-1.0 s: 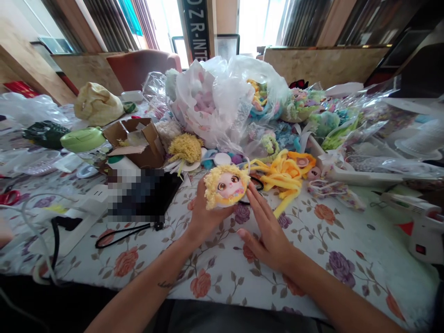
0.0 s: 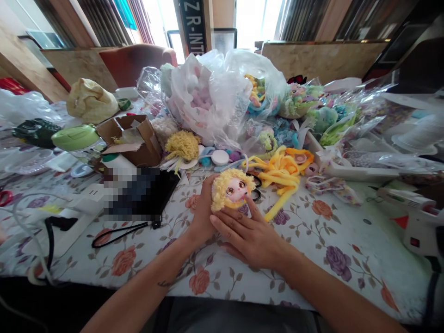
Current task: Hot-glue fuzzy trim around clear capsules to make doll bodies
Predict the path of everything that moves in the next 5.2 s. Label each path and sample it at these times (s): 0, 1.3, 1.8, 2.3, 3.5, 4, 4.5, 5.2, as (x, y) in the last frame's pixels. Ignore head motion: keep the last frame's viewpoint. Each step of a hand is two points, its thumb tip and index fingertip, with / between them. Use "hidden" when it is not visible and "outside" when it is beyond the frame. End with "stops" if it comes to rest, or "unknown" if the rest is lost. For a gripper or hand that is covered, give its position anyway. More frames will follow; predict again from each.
yellow-haired doll head on clear capsule: (232, 191) (240, 201) (241, 205) (242, 206) (210, 189) (220, 199) (226, 188) (217, 190)
left hand: (231, 201)/(220, 179) (241, 204)/(233, 193) (248, 219)/(231, 196) (248, 227)/(233, 194) (202, 172)/(212, 175) unknown
right hand: (225, 244)/(213, 222) (251, 199)/(244, 187) (256, 194)/(262, 212) (250, 200)/(248, 192) (262, 195)/(257, 186) (239, 228)/(240, 190) (250, 203)/(256, 174) (257, 194)/(255, 180)

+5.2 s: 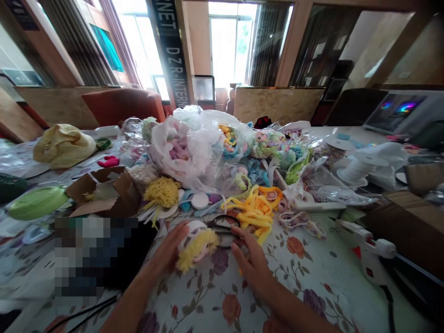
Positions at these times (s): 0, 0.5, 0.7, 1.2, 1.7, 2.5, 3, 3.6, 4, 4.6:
yellow-haired doll head on clear capsule: (196, 244) (191, 235) (194, 240) (191, 243) stops
white plastic bag of pink fuzzy pieces: (185, 150) (185, 150) (185, 150) (185, 150) (180, 142) (188, 140) (187, 138) (192, 142) stops
doll head with pale green fuzzy hair: (240, 179) (240, 179) (240, 179) (240, 179) (240, 179) (247, 174) (242, 173) (251, 175) stops
left hand: (189, 226)/(197, 225) (194, 242)/(190, 216) (197, 252)/(197, 220) (211, 221)/(218, 204) (210, 155)/(211, 156) (234, 167)/(235, 164) (231, 157)/(232, 156) (234, 176)/(236, 172) (261, 176)/(261, 171) (254, 176)/(255, 171)
right hand: (235, 245)/(233, 228) (246, 228)/(242, 214) (250, 220)/(246, 209) (234, 191)/(234, 178) (247, 194)/(248, 192) (251, 185)/(253, 182) (226, 206)/(229, 178) (247, 178)/(254, 167) unknown

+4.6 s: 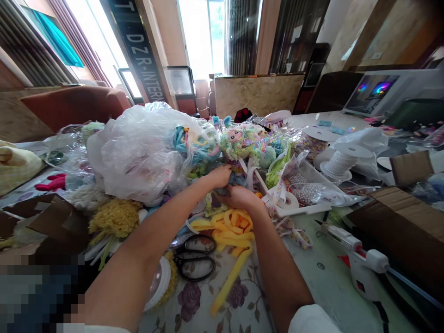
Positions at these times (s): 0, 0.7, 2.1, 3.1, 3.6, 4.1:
white plastic bag of pink fuzzy pieces: (136, 155) (136, 155) (136, 155) (136, 155) (135, 147) (129, 149)
light blue fuzzy trim bundle: (234, 180) (234, 181) (228, 175) (240, 168) (237, 184) (235, 185)
left hand: (233, 180)/(234, 173) (234, 185)/(233, 174) (221, 180)/(218, 175) (247, 178)/(250, 174) (177, 181)/(186, 176) (175, 176)/(178, 164)
right hand: (221, 198)/(225, 190) (213, 213)/(217, 195) (255, 173)/(257, 163) (231, 184)/(238, 152) (242, 187)/(238, 181) (235, 194)/(235, 176)

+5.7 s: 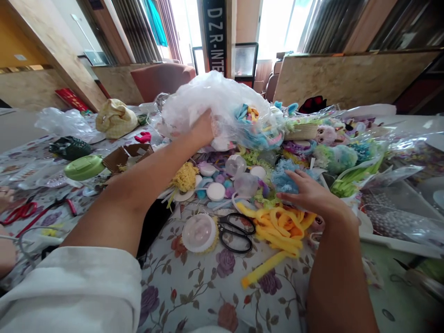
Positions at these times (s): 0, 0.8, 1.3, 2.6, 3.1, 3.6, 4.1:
white plastic bag of pink fuzzy pieces: (198, 109) (195, 104) (196, 110) (205, 123) stops
light blue fuzzy trim bundle: (289, 178) (289, 177) (289, 177) (311, 179) stops
purple and blue fuzzy strand: hidden hidden hidden (273, 183) (290, 172) (249, 184) hidden
left hand: (224, 130)/(226, 129) (208, 128)/(210, 131) (208, 137)/(210, 140) (245, 178)/(251, 175) unknown
right hand: (278, 192)/(286, 171) (277, 191)/(286, 172) (279, 191)/(288, 172) (285, 192)/(278, 182) (319, 172)/(319, 165) (264, 187)/(260, 178) (254, 195)/(253, 182)

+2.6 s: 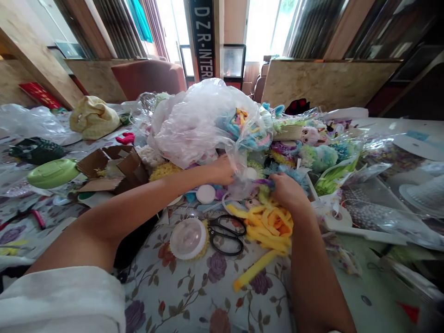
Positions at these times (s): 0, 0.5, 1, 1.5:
purple and blue fuzzy strand: (262, 183) (277, 172) (239, 185) hidden
right hand: (274, 192)/(267, 182) (304, 172)/(304, 165) (253, 187)/(249, 179) (243, 196)/(242, 183)

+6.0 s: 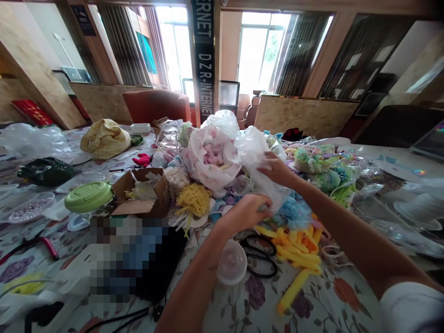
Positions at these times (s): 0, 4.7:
left hand: (273, 212)/(272, 209) (223, 200)/(220, 187)

